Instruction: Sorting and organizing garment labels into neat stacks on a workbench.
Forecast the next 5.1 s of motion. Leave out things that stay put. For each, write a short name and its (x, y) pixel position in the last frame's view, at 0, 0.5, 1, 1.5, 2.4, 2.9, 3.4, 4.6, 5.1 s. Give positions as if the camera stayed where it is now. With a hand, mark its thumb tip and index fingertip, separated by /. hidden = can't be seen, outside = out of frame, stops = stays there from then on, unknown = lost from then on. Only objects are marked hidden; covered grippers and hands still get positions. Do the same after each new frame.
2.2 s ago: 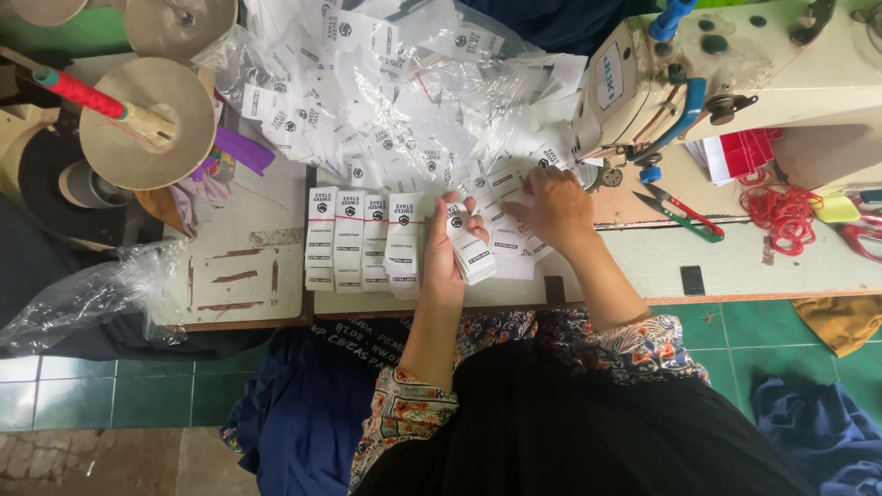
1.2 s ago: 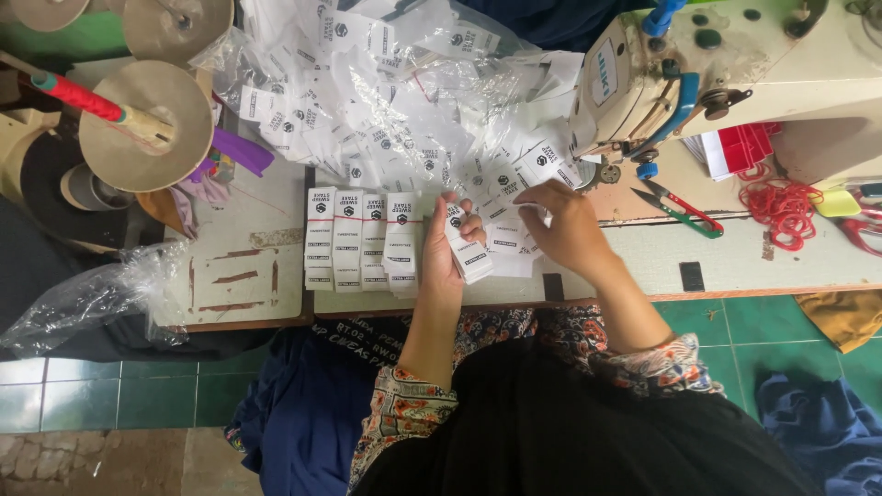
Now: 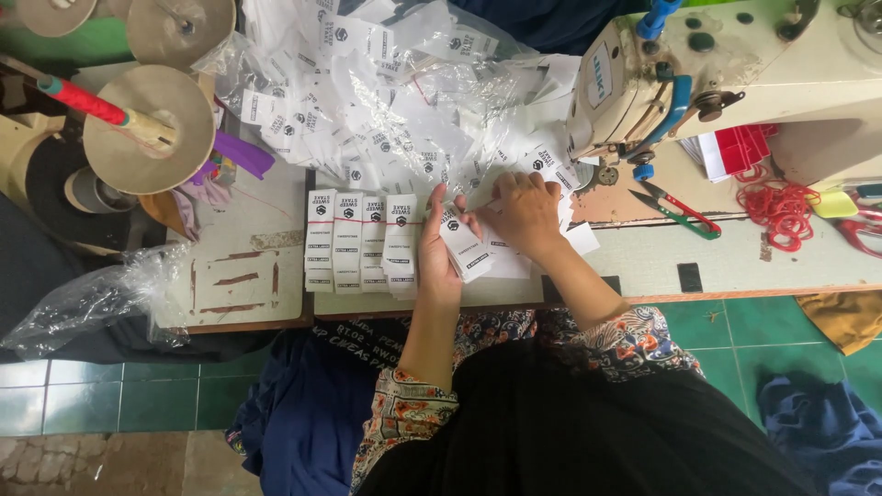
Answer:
white printed label: hidden hidden (444, 208) (455, 229) hidden hidden hidden hidden hidden
white printed label: hidden hidden hidden hidden (522, 159) (468, 240) hidden hidden hidden
left hand: (434, 200)/(442, 187) (421, 204)/(444, 198) (397, 200)/(447, 181) (414, 202)/(435, 192) (421, 202)/(446, 191) (433, 204)/(468, 197) (416, 205)/(441, 193) (434, 203)/(454, 198) (433, 202)/(435, 191)
right hand: (485, 212)/(498, 199) (474, 204)/(494, 191) (453, 208)/(452, 202) (458, 276)/(445, 246) (516, 185)/(506, 179) (463, 206)/(448, 203) (500, 219)/(489, 210) (528, 170)/(511, 155) (517, 211)/(515, 188)

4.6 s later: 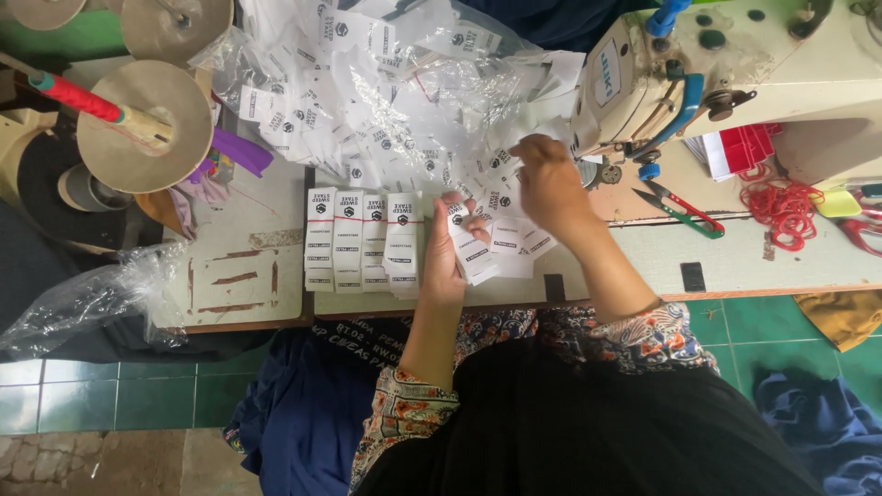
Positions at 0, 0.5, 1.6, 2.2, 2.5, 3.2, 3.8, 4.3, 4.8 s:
stack of white garment labels: (470, 244) (460, 236) (457, 231) (457, 226) (462, 227) (459, 233) stops
white printed label: hidden hidden hidden hidden hidden (472, 169) (455, 231) hidden hidden
left hand: (436, 204)/(456, 198) (434, 202)/(436, 191) (417, 205)/(434, 194) (416, 203)/(432, 189) (423, 205)/(447, 199) (435, 200)/(435, 183) (427, 199)/(433, 184) (422, 201)/(437, 191) (438, 204)/(443, 192)
right hand: (530, 171)/(514, 155) (520, 212)/(517, 188) (464, 282)/(464, 223) (469, 259)/(465, 221) (526, 205)/(512, 173) (506, 185)/(494, 174) (469, 244)/(462, 232) (538, 184)/(516, 160) (529, 183)/(513, 182)

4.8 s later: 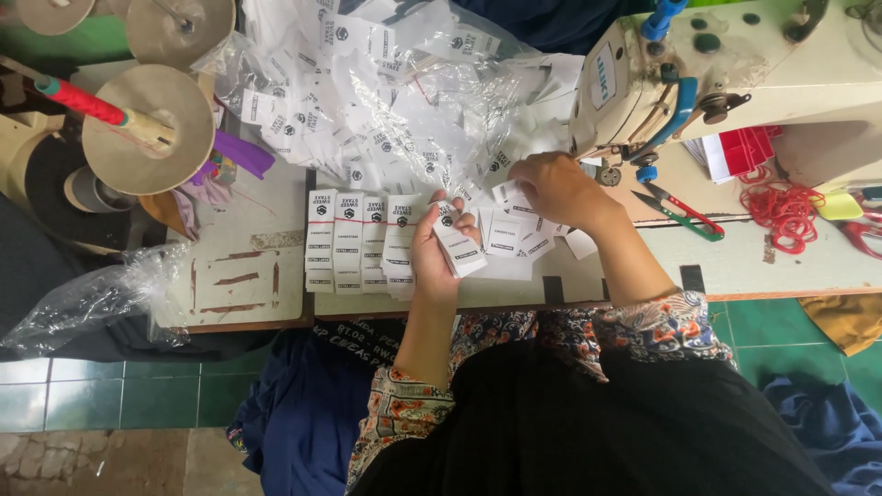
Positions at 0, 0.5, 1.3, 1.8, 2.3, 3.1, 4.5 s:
stack of white garment labels: (458, 240) (472, 254) (471, 251) (461, 246) stops
white printed label: (513, 194) (474, 210) (470, 245) hidden hidden hidden hidden
white printed label: hidden hidden (529, 177) (527, 183) (526, 184) (457, 235) hidden
left hand: (436, 207)/(441, 195) (477, 217)/(463, 199) (440, 200)/(467, 190) (440, 206)/(444, 190) (436, 204)/(444, 189) (429, 203)/(436, 189) (410, 207)/(451, 192)
right hand: (525, 187)/(510, 185) (493, 208)/(475, 183) (471, 217)/(456, 200) (545, 185)/(547, 171) (528, 184)/(531, 157) (458, 234)/(461, 206) (463, 230)/(455, 222)

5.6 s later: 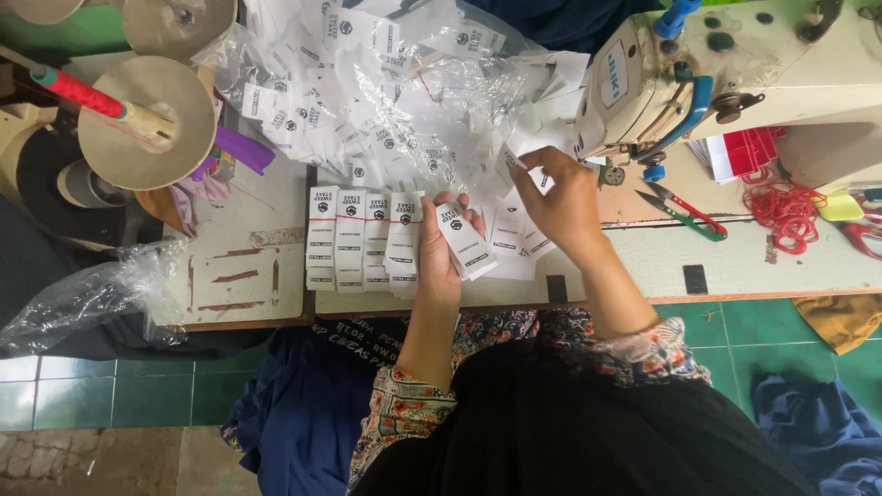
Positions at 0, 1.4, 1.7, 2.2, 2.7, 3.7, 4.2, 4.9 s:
white printed label: hidden (502, 180) (516, 246) (476, 250) hidden hidden hidden hidden
white printed label: hidden hidden hidden hidden (536, 151) (465, 226) (463, 230) hidden
left hand: (424, 200)/(446, 197) (440, 202)/(445, 191) (433, 197)/(457, 190) (456, 201)/(460, 179) (444, 212)/(442, 188) (416, 207)/(443, 180) (419, 200)/(437, 189) (431, 199)/(440, 187)
right hand: (518, 170)/(525, 170) (519, 180)/(510, 173) (510, 209)/(492, 200) (468, 205)/(465, 200) (528, 149)/(530, 148) (473, 192)/(467, 190) (466, 275)/(472, 223) (525, 205)/(537, 185)

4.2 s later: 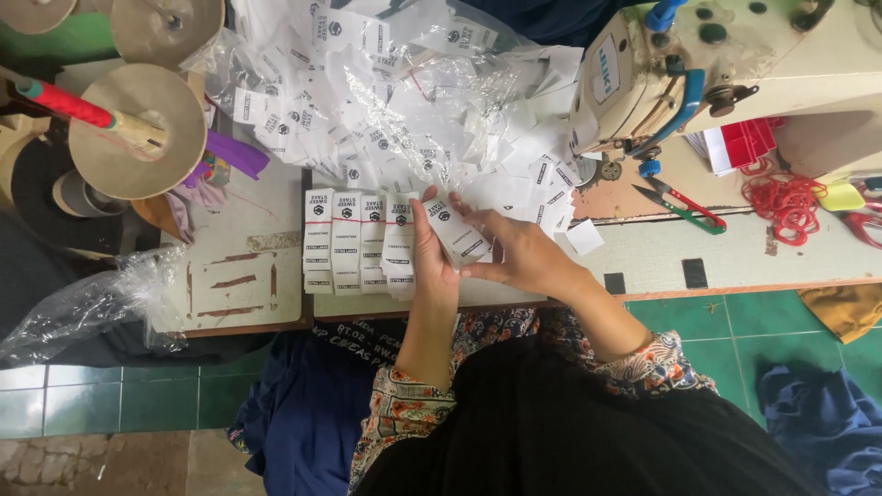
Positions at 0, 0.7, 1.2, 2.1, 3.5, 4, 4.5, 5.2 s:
left hand: (413, 201)/(432, 189) (425, 200)/(434, 187) (435, 199)/(443, 187) (410, 205)/(434, 182) (447, 203)/(451, 187) (434, 203)/(445, 193) (442, 200)/(449, 189) (443, 204)/(447, 197)
right hand: (460, 276)/(465, 223) (520, 203)/(532, 183) (469, 223)/(471, 226) (514, 176)/(519, 140) (470, 189)/(463, 176) (531, 178)/(518, 162) (526, 208)/(510, 215) (492, 206)/(512, 165)

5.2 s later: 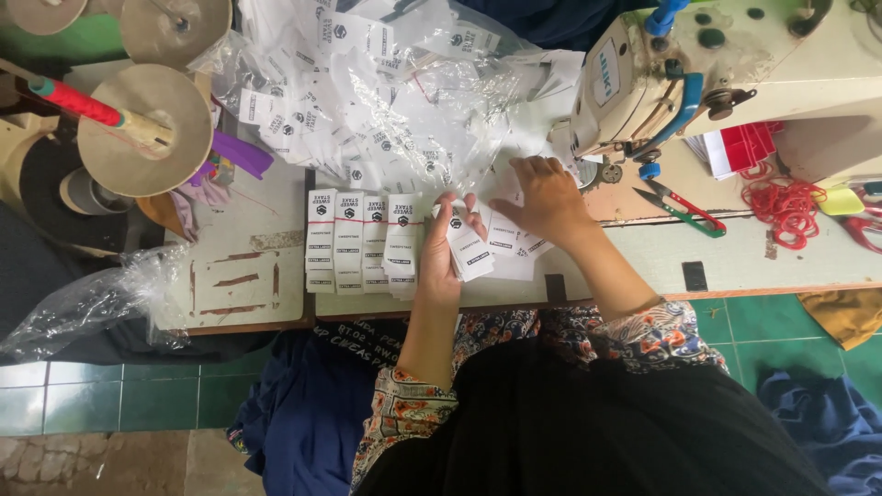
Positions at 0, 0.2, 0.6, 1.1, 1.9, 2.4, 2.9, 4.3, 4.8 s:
left hand: (445, 203)/(450, 197) (446, 203)/(452, 199) (444, 202)/(451, 199) (440, 200)/(452, 198) (416, 204)/(445, 190) (431, 200)/(448, 194) (422, 200)/(448, 187) (426, 198)/(459, 185) (438, 203)/(448, 196)
right hand: (495, 206)/(514, 166) (509, 194)/(518, 172) (506, 183)/(518, 154) (499, 196)/(490, 187) (521, 195)/(514, 166) (504, 197)/(498, 178) (483, 218)/(476, 203) (466, 204)/(452, 211) (503, 197)/(524, 189)

